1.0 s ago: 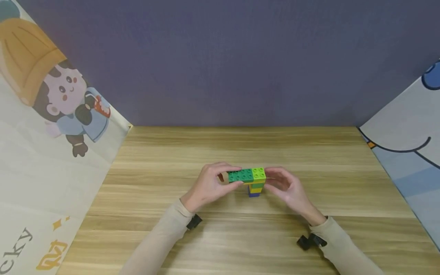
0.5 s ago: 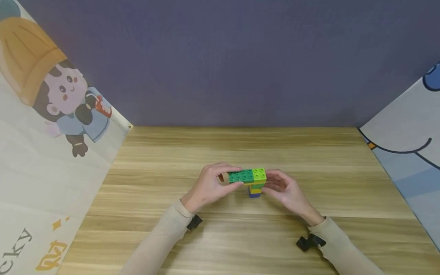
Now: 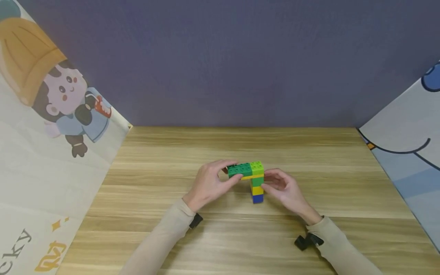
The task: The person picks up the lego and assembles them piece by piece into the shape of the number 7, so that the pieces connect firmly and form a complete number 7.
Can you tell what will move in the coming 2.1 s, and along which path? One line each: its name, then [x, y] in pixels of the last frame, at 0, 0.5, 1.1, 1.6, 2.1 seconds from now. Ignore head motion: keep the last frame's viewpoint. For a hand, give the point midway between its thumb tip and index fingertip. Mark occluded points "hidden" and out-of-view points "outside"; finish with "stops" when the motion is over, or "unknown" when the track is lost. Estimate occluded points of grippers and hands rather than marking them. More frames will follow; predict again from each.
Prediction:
multicolored lego number 7: [254, 180] [255, 173] [252, 167] stops
left hand: [242, 171] [240, 163] [237, 159] stops
right hand: [266, 182] [265, 175] [259, 172] stops

